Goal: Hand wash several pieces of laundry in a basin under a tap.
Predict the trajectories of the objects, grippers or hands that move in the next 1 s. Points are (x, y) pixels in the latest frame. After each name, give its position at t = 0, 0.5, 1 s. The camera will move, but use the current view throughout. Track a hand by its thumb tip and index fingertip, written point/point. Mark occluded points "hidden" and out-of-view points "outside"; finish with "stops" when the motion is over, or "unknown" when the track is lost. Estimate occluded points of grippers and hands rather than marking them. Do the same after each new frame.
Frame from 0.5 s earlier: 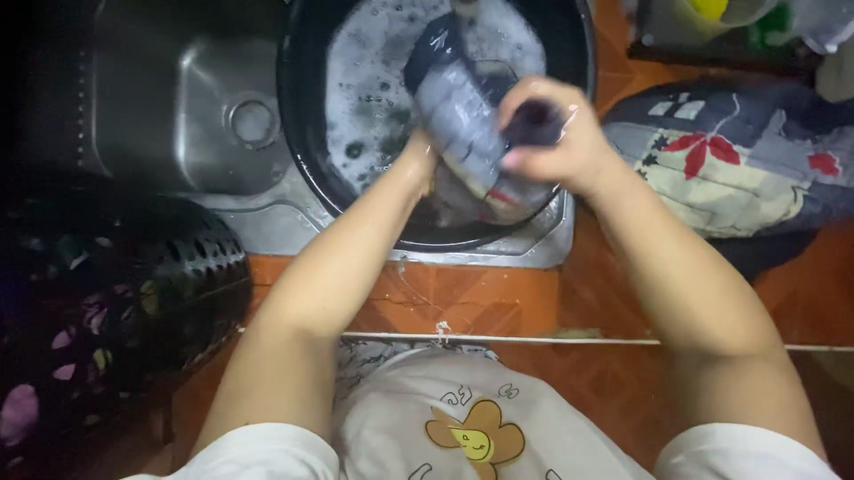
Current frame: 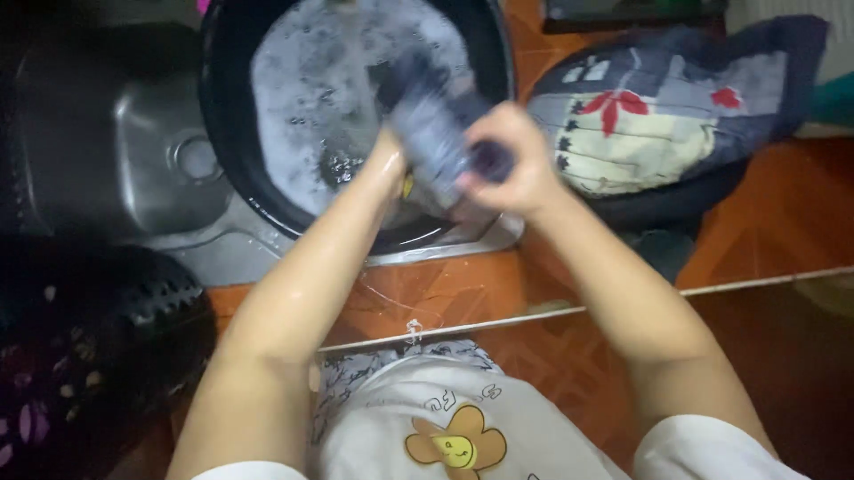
blue-grey patchwork cloth with red leaf print: (440, 140) (692, 105) (683, 96)
left hand: (432, 112)/(441, 114) (631, 59)/(599, 59) (381, 63)/(374, 52)
right hand: (466, 179)/(479, 140) (845, 94)/outside (802, 119)/(817, 133)

